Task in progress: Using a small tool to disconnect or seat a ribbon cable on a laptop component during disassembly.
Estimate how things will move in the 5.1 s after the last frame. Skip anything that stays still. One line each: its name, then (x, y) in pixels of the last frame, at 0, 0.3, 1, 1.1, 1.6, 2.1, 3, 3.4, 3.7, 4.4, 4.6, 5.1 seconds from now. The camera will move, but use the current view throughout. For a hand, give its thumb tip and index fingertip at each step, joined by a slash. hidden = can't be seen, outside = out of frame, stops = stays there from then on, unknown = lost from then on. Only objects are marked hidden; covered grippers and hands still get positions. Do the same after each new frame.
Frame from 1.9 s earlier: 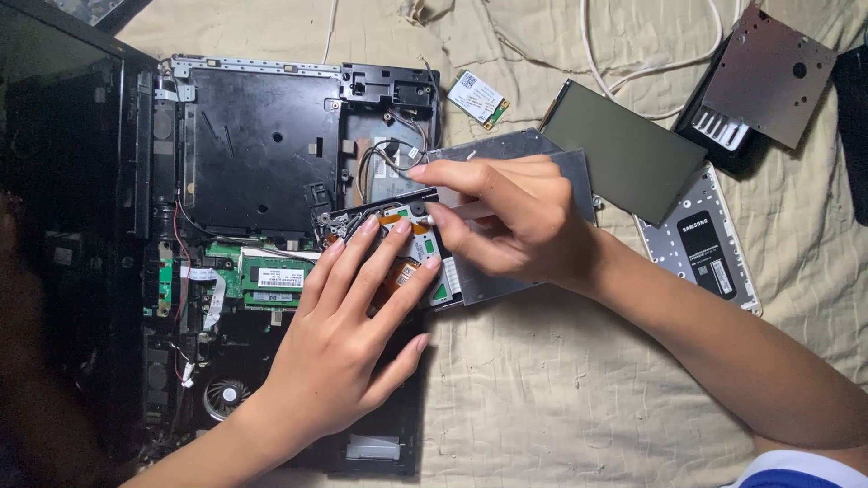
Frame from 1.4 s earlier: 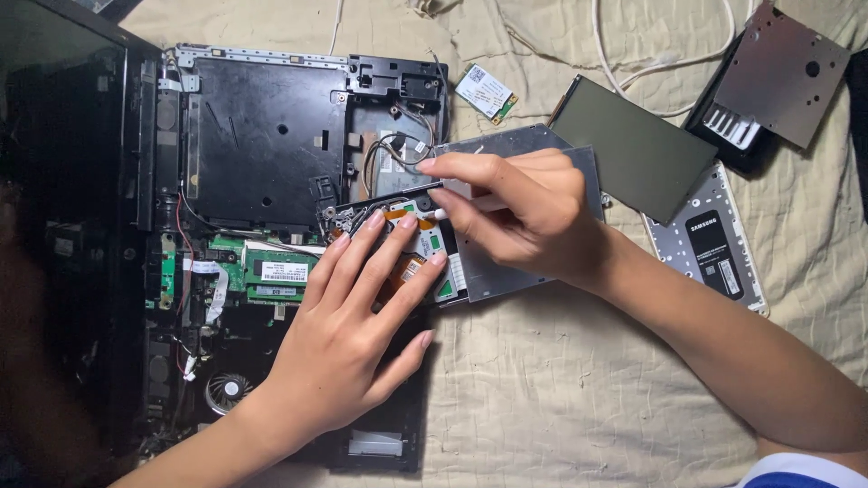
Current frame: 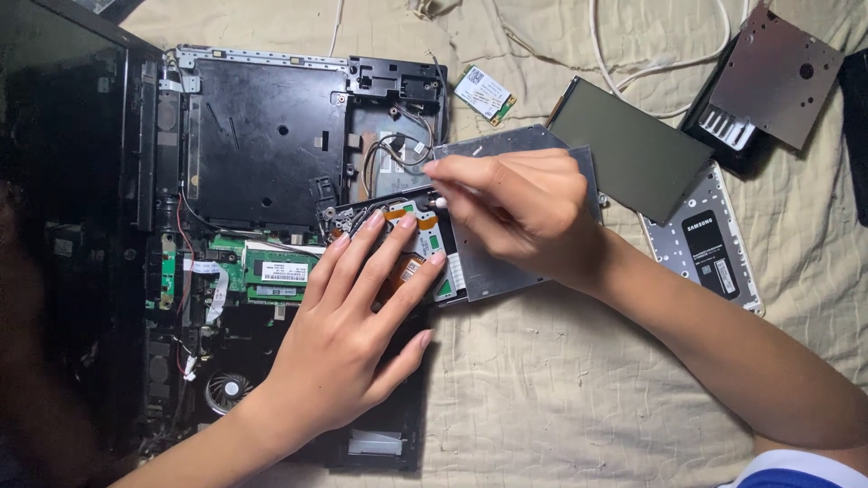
small white screwdriver: (448, 202) (470, 197) (466, 196) (469, 193) (470, 194) (469, 193) (467, 193) (467, 193) (466, 194) (468, 191) (454, 196) (465, 192)
right hand: (440, 182)/(434, 171) (455, 184)/(434, 159) (446, 177)/(432, 158) (459, 182)/(435, 153) (464, 181)/(434, 152) (461, 180)/(430, 151) (461, 180)/(430, 150) (462, 178)/(428, 159) (448, 177)/(432, 165) (457, 181)/(435, 162) (457, 171)/(443, 168) (451, 180)/(438, 169)

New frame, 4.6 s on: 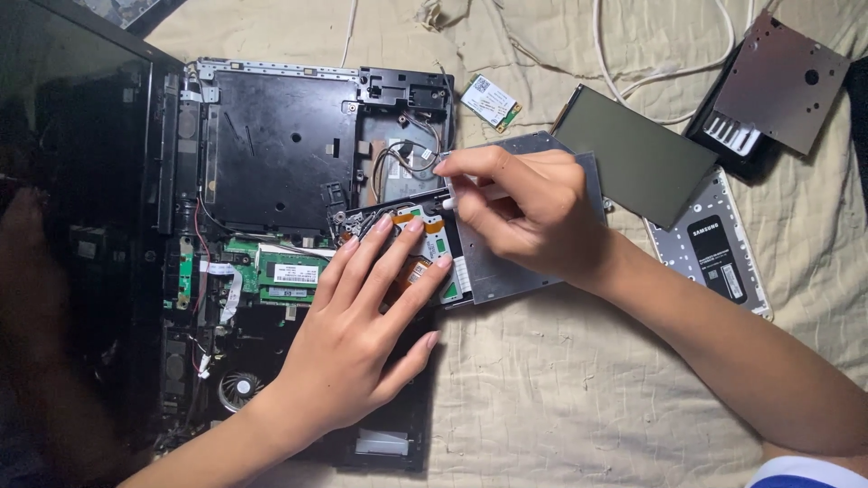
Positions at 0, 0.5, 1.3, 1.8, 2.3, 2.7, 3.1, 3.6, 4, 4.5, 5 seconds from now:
small white screwdriver: (458, 201) (470, 197) (472, 199) (472, 198) (461, 202) (469, 199) (469, 200) (472, 226) (452, 238) (467, 237) (483, 236)
right hand: (462, 177)/(448, 174) (455, 185)/(443, 174) (478, 185)/(437, 154) (472, 186)/(435, 159) (450, 183)/(437, 162) (458, 181)/(434, 165) (456, 181)/(432, 163) (447, 217)/(434, 198) (445, 225)/(423, 211) (436, 234)/(419, 225) (442, 225)/(408, 215)

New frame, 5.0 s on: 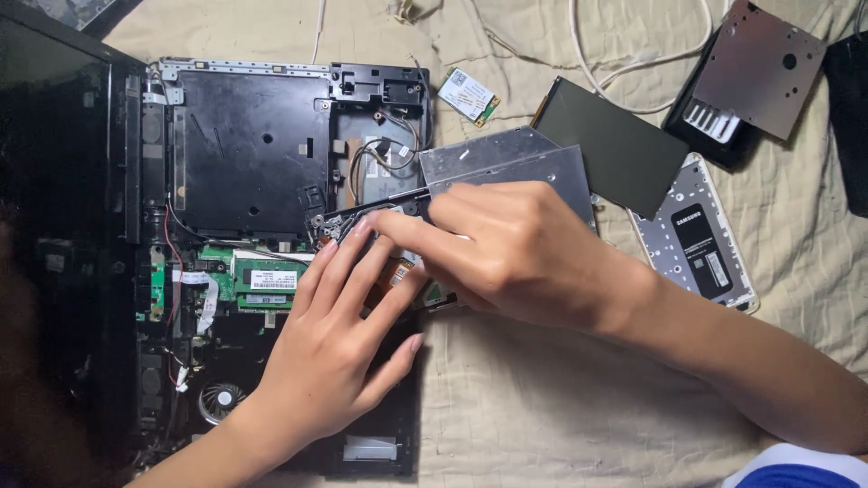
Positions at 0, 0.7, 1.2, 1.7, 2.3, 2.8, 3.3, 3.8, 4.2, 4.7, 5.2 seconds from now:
small white screwdriver: (462, 239) (462, 230) (461, 224) (452, 234) (452, 232) (451, 230) hidden hidden hidden hidden (450, 216)
left hand: (421, 337)/(422, 271) (421, 337)/(429, 267) (423, 335)/(423, 271) (421, 338)/(423, 271) (422, 338)/(424, 274) (422, 334)/(421, 270) (422, 333)/(431, 259) (423, 337)/(428, 267) (421, 336)/(424, 273) (424, 339)/(430, 267) (365, 295)/(321, 238)
right hand: (420, 229)/(385, 219) (409, 228)/(414, 226) (412, 233)/(365, 200) (412, 228)/(382, 224) (424, 221)/(380, 220) (406, 240)/(350, 201) (413, 229)/(369, 190) (410, 216)/(363, 207) (442, 225)/(368, 212) (413, 225)/(373, 204) (418, 227)/(366, 203)

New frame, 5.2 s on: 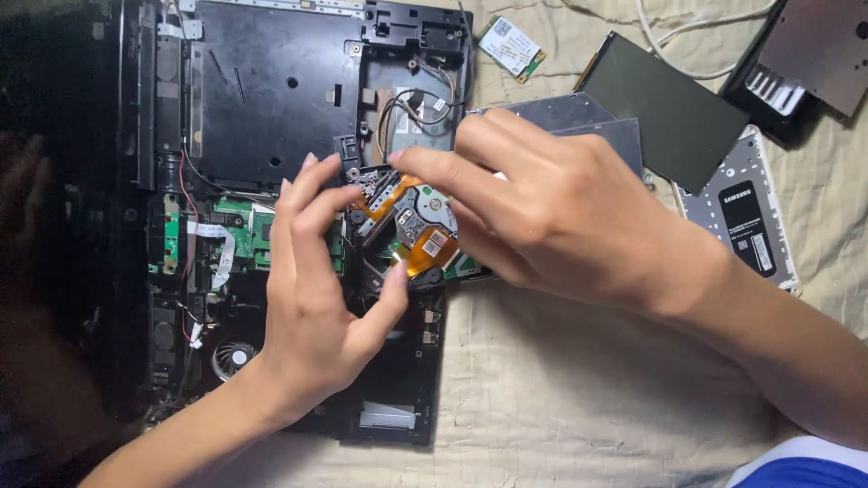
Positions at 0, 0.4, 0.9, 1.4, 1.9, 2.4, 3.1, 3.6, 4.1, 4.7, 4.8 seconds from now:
left hand: (395, 261)/(353, 196) (440, 290)/(376, 180) (448, 294)/(382, 180) (437, 286)/(416, 195) (439, 288)/(434, 205) (439, 286)/(440, 214) (440, 286)/(439, 213) (439, 284)/(435, 225) (438, 286)/(440, 218) (439, 286)/(440, 214) (438, 285)/(430, 229)
right hand: (459, 188)/(407, 157) (450, 188)/(413, 161) (435, 212)/(440, 184) (457, 190)/(428, 189) (466, 211)/(432, 192) (457, 210)/(460, 211) (457, 211)/(455, 215) (470, 221)/(429, 212) (460, 220)/(471, 230) (471, 204)/(461, 218) (481, 213)/(400, 200)

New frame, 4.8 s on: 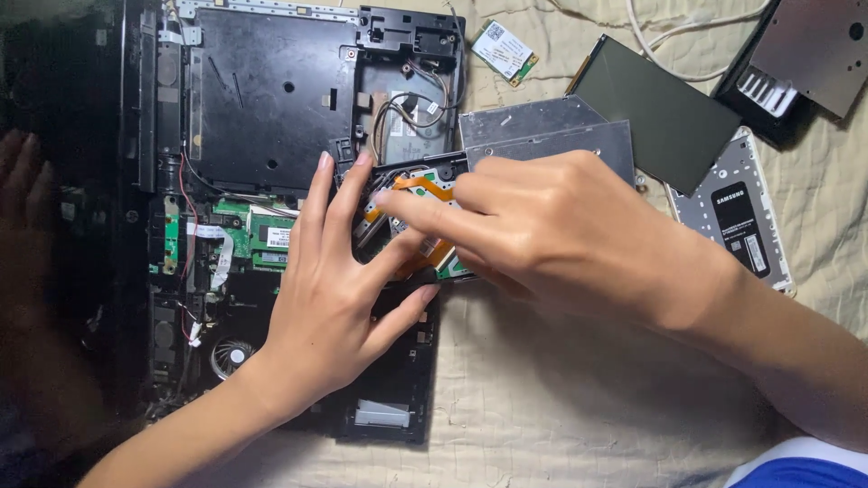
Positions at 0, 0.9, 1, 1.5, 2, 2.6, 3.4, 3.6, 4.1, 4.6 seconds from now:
small white screwdriver: hidden hidden (472, 212) (466, 228) (479, 218) hidden hidden hidden (493, 209) hidden
left hand: (432, 285)/(425, 229) (434, 282)/(427, 225) (434, 282)/(440, 212) (437, 281)/(442, 215) (434, 282)/(443, 213) (435, 284)/(434, 226) stops
right hand: (472, 213)/(392, 201) (464, 221)/(413, 211) (469, 221)/(409, 215) (479, 224)/(391, 171) (467, 202)/(441, 230) (448, 224)/(475, 226) (457, 207)/(422, 192) (460, 211)/(457, 213) (463, 205)/(405, 200) (459, 203)/(413, 191)

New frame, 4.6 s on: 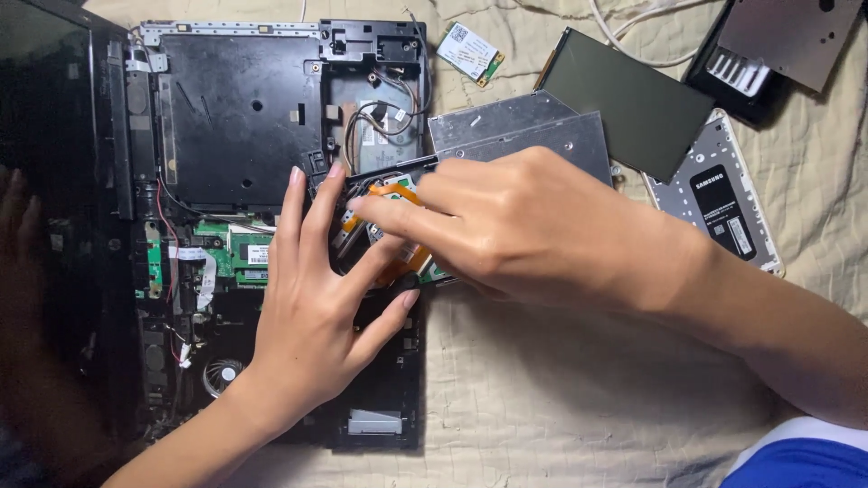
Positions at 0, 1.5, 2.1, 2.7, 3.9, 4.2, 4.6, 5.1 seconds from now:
small white screwdriver: hidden hidden hidden hidden hidden (419, 206) (392, 204) (388, 208)
right hand: (422, 212)/(374, 204) (417, 227)/(368, 201) (424, 231)/(362, 206) (427, 240)/(363, 212) (435, 220)/(390, 195) (426, 198)/(386, 181) (401, 196)/(444, 214) (416, 198)/(413, 211)

